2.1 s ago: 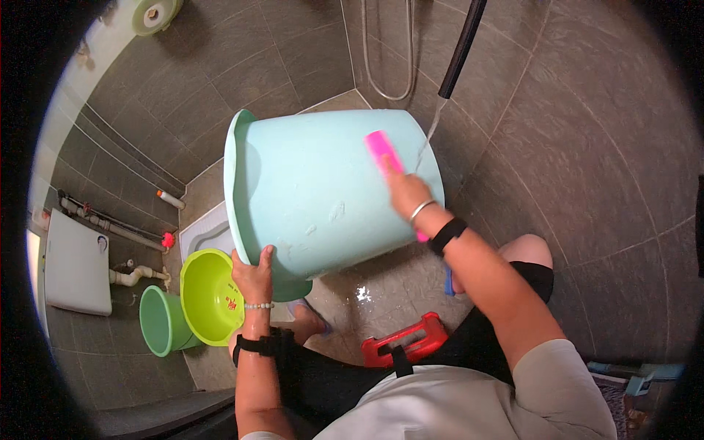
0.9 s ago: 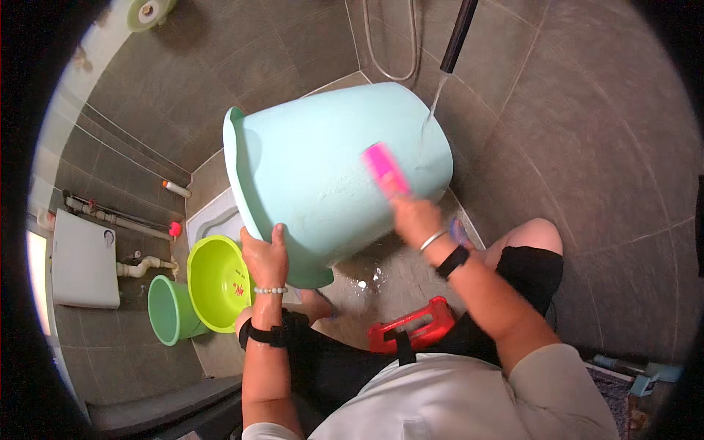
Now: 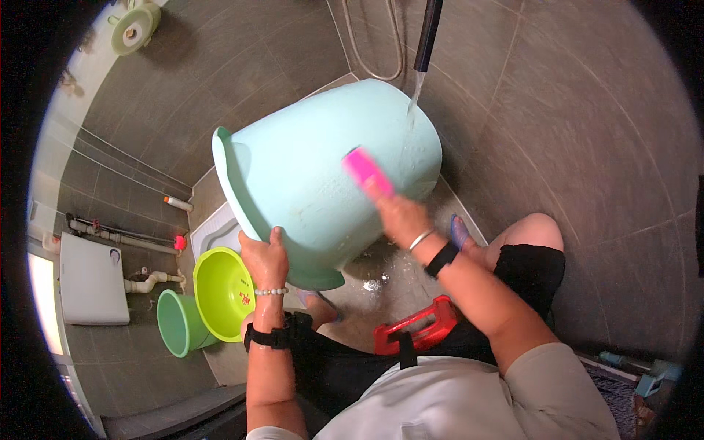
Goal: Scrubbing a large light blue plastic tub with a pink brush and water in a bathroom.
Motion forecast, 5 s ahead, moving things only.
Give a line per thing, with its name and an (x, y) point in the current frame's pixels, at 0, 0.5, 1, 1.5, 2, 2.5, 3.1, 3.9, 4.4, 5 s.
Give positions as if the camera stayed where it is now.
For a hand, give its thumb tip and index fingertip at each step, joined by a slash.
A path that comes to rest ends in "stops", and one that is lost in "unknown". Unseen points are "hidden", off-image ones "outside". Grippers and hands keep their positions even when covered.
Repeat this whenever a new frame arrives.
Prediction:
large light blue plastic tub: (327, 174) (326, 179) (326, 186) (339, 184) (345, 184) (344, 185) (348, 186) (353, 182) (359, 187) (365, 204)
pink scrub brush: (374, 183) (428, 162) (355, 162) (345, 148) (302, 188) (315, 220) (318, 254) (343, 226) (339, 247) (349, 246)
left hand: (277, 229)/(257, 230) (261, 221)/(266, 227) (280, 230)/(284, 227) (314, 261)/(303, 244) (326, 272)/(310, 253) (315, 251)/(303, 240) (340, 273)/(321, 257) (333, 255)/(313, 237) (340, 272)/(320, 254) (311, 239)/(313, 234)
right hand: (392, 206)/(378, 179) (422, 177)/(423, 154) (363, 183)/(356, 161) (355, 177)/(335, 159) (315, 211)/(298, 187) (342, 244)/(317, 215) (355, 263)/(313, 249) (371, 249)/(340, 222) (357, 268)/(334, 238) (368, 266)/(346, 237)

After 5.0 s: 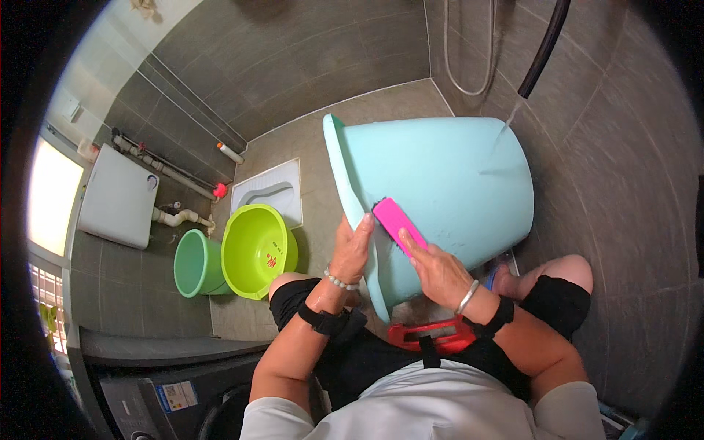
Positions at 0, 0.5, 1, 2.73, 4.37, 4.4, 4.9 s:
large light blue plastic tub: (431, 198) (436, 190) (438, 178) (455, 163) (463, 145) (464, 144) (448, 155)
pink scrub brush: (405, 233) (412, 244) (413, 239) (490, 199) (513, 161) (514, 161) (497, 175)
left hand: (371, 215)/(373, 211) (374, 211)/(382, 215) (370, 180)/(381, 188) (412, 171)/(410, 181) (467, 148)/(463, 149) (463, 143)/(459, 146) (451, 177)/(444, 177)
right hand: (417, 257)/(405, 223) (417, 269)/(411, 239) (418, 264)/(412, 234) (485, 223)/(490, 191) (508, 178)/(521, 150) (508, 178)/(522, 150) (500, 188)/(508, 166)

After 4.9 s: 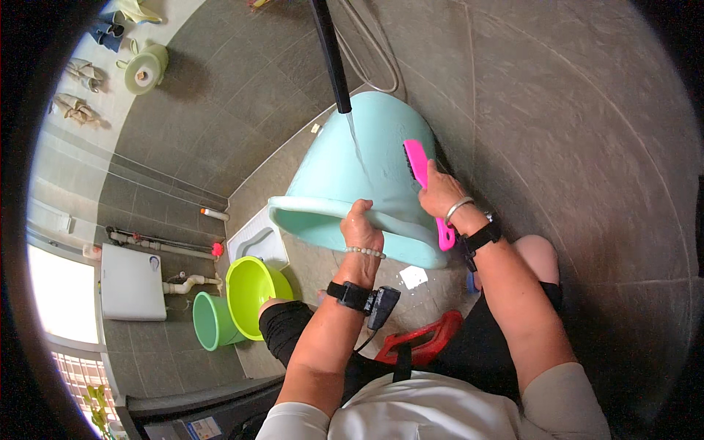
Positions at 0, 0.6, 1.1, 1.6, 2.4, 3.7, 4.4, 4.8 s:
large light blue plastic tub: (359, 178) (358, 178) (358, 183) (355, 189) (357, 208) (349, 220) (346, 222) (329, 229)
pink scrub brush: (422, 176) (422, 170) (422, 171) (428, 175) (393, 180) (392, 202) (360, 228) (406, 190)
left hand: (366, 200)/(363, 200) (362, 203)/(361, 201) (360, 233)/(358, 226) (362, 221)/(359, 219) (310, 249)/(312, 236) (286, 256)/(291, 239) (306, 267)/(291, 250) (258, 261)/(260, 251)
right hand: (428, 190)/(434, 161) (427, 184)/(432, 156) (429, 183)/(430, 159) (437, 189)/(442, 163) (413, 202)/(401, 170) (406, 216)/(411, 194) (378, 243)/(375, 214) (405, 211)/(409, 185)

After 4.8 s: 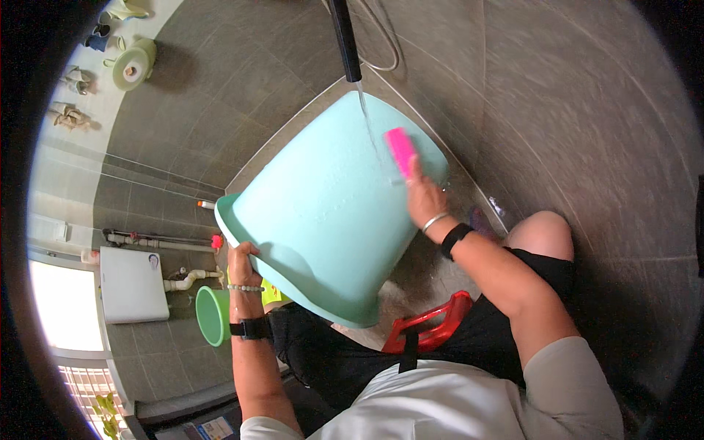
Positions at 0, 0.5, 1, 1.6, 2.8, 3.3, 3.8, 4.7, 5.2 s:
large light blue plastic tub: (326, 209) (326, 210) (322, 207) (327, 216) (325, 206) (319, 211) (343, 205) (375, 191) (374, 190)
pink scrub brush: (407, 162) (426, 149) (422, 153) (434, 169) (422, 136) (417, 209) (357, 191) (381, 219) (378, 213)
left hand: (250, 248)/(253, 237) (246, 253)/(244, 237) (238, 231)/(225, 230) (235, 220)/(230, 211) (233, 213)/(227, 224) (232, 211)/(227, 221) (291, 244)/(293, 240) (356, 250)/(358, 237) (354, 253)/(355, 244)
right hand: (406, 184)/(410, 156) (427, 166)/(433, 140) (424, 171)/(429, 146) (419, 175)/(424, 156) (433, 162)/(427, 130) (438, 236)/(427, 202) (384, 215)/(368, 182) (400, 245)/(394, 215) (403, 236)/(389, 206)

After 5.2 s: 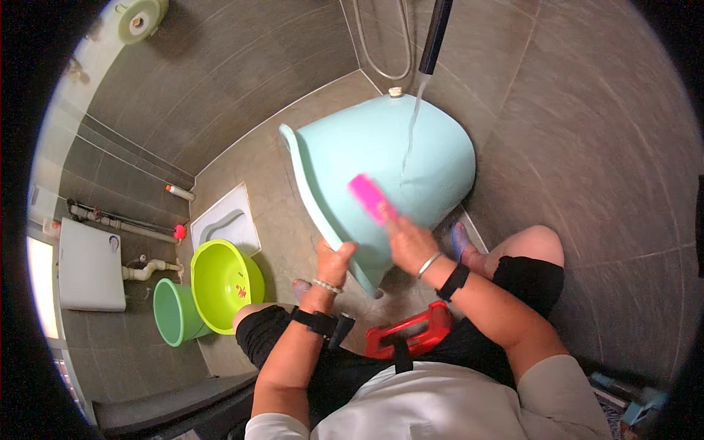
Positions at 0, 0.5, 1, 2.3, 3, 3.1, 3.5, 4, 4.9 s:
large light blue plastic tub: (378, 183) (381, 191) (364, 191) (374, 197) (364, 198) (365, 200) (371, 208) (382, 223) (351, 240)
pink scrub brush: (378, 206) (385, 206) (459, 180) (353, 199) (385, 219) (373, 238) (459, 208) (469, 237) (473, 307)
left hand: (352, 245)/(351, 236) (363, 254)/(363, 246) (310, 247)/(310, 230) (328, 265)/(323, 251) (333, 252)/(327, 243) (333, 250)/(327, 241) (320, 244)/(318, 236) (322, 237)/(323, 233) (372, 262)/(364, 250)
right hand: (401, 232)/(391, 200) (410, 231)/(396, 202) (452, 202)/(462, 173) (378, 223)/(361, 195) (405, 240)/(394, 213) (396, 257)/(384, 232) (456, 227)/(464, 202) (460, 248)/(477, 227) (456, 320)/(486, 298)

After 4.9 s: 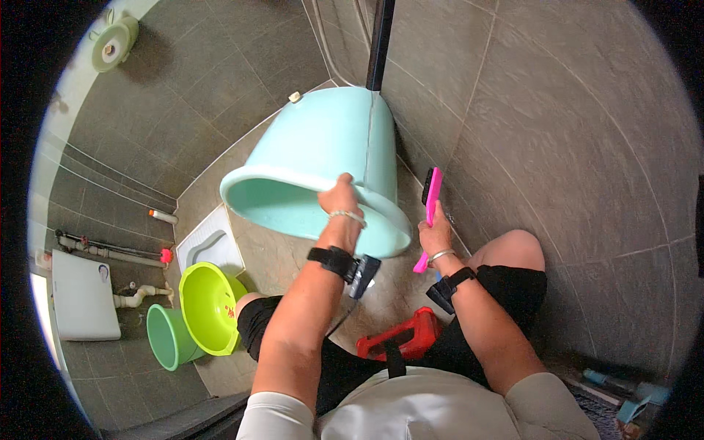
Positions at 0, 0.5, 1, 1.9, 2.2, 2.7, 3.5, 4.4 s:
large light blue plastic tub: (326, 167) (323, 178) (317, 183) (327, 186) (333, 188) (346, 180) (344, 185) (320, 199)
pink scrub brush: (431, 207) (414, 198) (414, 195) (401, 208) (407, 194) (410, 153) (403, 165) (399, 177)
left hand: (343, 176)/(336, 177) (377, 204)/(375, 214) (356, 148)/(359, 145) (326, 189)/(314, 192) (317, 214)/(313, 209) (315, 240)/(307, 223) (306, 240)/(297, 220) (246, 230)/(247, 215)
right hand: (423, 222)/(438, 197) (411, 209)/(421, 188) (412, 210)/(420, 188) (399, 220)/(402, 201) (403, 209)/(410, 190) (413, 171)/(415, 158) (407, 182)/(410, 164) (411, 190)/(410, 173)

